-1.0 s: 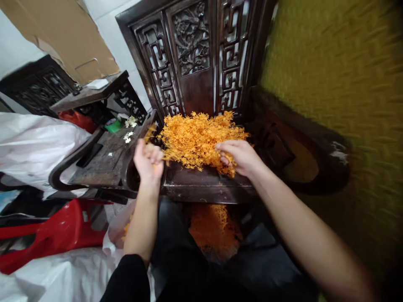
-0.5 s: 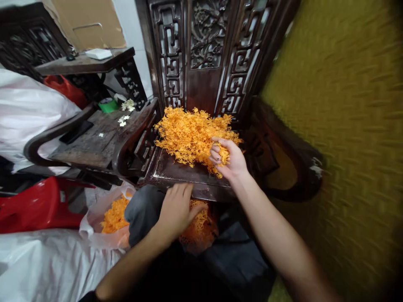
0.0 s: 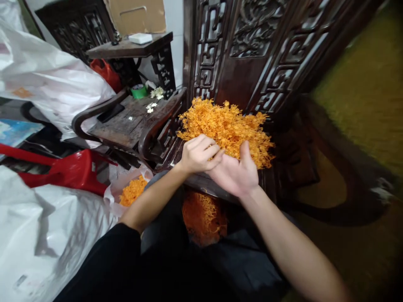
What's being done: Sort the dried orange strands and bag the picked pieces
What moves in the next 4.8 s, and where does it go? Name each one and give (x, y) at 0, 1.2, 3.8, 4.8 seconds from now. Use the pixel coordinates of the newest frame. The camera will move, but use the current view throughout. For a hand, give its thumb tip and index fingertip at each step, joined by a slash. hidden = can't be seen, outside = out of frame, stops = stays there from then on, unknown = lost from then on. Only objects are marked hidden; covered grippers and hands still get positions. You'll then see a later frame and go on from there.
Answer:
branching orange sprig: hidden hidden (279, 146) (224, 134)
left hand: (223, 152)/(217, 151) (160, 142)/(160, 144) (214, 136)/(215, 130) (207, 112)/(202, 115)
right hand: (246, 138)/(203, 145) (266, 132)/(235, 132) (289, 104)/(289, 102) (254, 130)/(254, 129)

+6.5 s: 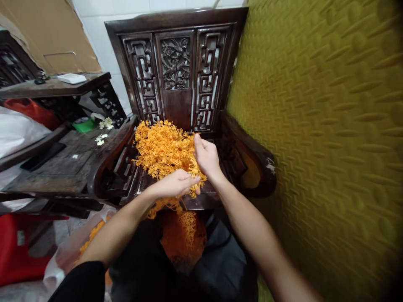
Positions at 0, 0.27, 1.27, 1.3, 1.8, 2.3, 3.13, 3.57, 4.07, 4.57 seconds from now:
branching orange sprig: (183, 190) (179, 200) (177, 184) (177, 184) (173, 180) (169, 185) (166, 170) (166, 176) (165, 170) (160, 169)
left hand: (202, 177)/(197, 195) (200, 180)/(198, 199) (187, 149)/(189, 162) (186, 149)/(189, 161) (185, 158)/(181, 169) (187, 159)/(182, 171) (174, 149)/(174, 158) (179, 148)/(176, 156) (168, 147)/(171, 148) (156, 145)/(162, 145)
right hand: (196, 134)/(201, 151) (223, 120)/(220, 139) (195, 144)/(198, 150) (194, 145)/(196, 150) (179, 149)/(178, 145) unknown

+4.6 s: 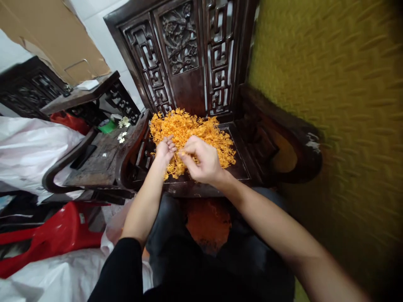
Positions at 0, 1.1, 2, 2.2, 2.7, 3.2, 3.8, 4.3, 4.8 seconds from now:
branching orange sprig: (174, 161) (173, 159) (181, 176) (160, 163) (190, 162) (184, 162) (190, 167) (189, 166) (194, 172)
left hand: (169, 138)/(174, 137) (165, 134)/(176, 140) (196, 160)/(191, 159) (179, 146)/(174, 149) (187, 141)/(184, 145) (187, 142)/(185, 145) (192, 147)/(191, 149) (186, 146)/(189, 149) (197, 151)/(198, 155)

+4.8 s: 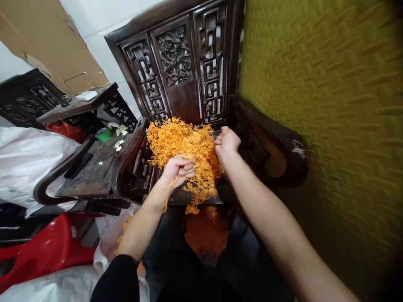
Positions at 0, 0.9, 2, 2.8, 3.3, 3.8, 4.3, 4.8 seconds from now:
branching orange sprig: (191, 179) (197, 183) (188, 178) (188, 174) (157, 158) (164, 162) (177, 164) (174, 160)
left hand: (194, 158)/(194, 162) (203, 168)/(199, 170) (194, 168)/(191, 171) (189, 157)/(185, 160) (149, 136)/(153, 141) (153, 142)/(166, 157) (188, 155)/(186, 159) (175, 145)/(174, 146)
right hand: (219, 127)/(221, 131) (225, 116)/(226, 127) (195, 155)/(196, 154) (188, 156)/(187, 158) (195, 147)/(188, 145) (197, 148)/(195, 146) (194, 151)/(188, 142) (199, 139)/(197, 142)

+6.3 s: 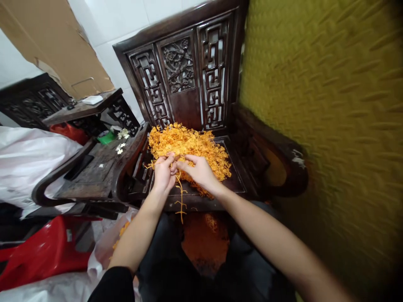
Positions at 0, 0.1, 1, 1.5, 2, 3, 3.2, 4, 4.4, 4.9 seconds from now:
branching orange sprig: (176, 169) (176, 168) (165, 167) (156, 164) (165, 169) (160, 170) (161, 170) (157, 168) (165, 166) (162, 169)
handful of orange pieces: hidden hidden (195, 168) (204, 163) (201, 161) (228, 145) (219, 151) (239, 138) (198, 174) (185, 181)
left hand: (176, 154)/(170, 156) (175, 153)/(168, 156) (164, 159)/(159, 156) (153, 157)/(150, 155) (167, 159)/(165, 156) (163, 162)/(162, 160) (165, 163)/(164, 160) (163, 160)/(160, 158) (162, 152)/(159, 153) (162, 152)/(161, 150)
right hand: (178, 160)/(179, 162) (179, 160)/(182, 167) (186, 154)/(187, 162) (195, 153)/(195, 156) (196, 141)/(192, 151) (224, 126)/(229, 140) (215, 133)/(218, 142) (235, 121)/(232, 133) (186, 165)/(183, 166) (170, 171)/(177, 176)

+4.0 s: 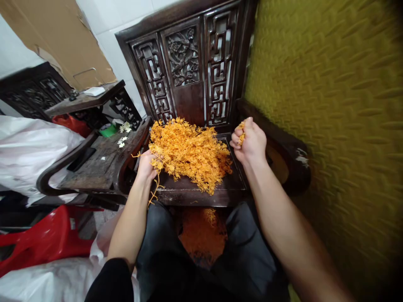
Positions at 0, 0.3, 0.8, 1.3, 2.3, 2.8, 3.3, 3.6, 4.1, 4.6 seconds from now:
branching orange sprig: (157, 163) (166, 161) (163, 163) (160, 160) (154, 154) (141, 145) (162, 160) (162, 162) (136, 144) (169, 160)
handful of orange pieces: (242, 134) (199, 169) (186, 176) (181, 183) (185, 180) (189, 180) (196, 170) (188, 173) (185, 181) (195, 169)
left hand: (164, 155)/(161, 153) (164, 146)/(160, 147) (164, 146)/(162, 145) unknown
right hand: (239, 117)/(235, 130) (187, 160)/(183, 161) (170, 166)/(177, 171) (169, 176)/(172, 185) (170, 173)/(167, 168) (176, 169)/(184, 172) (185, 161)/(187, 159) (176, 166)/(179, 173) (174, 177)/(181, 184) (184, 160)/(180, 159)

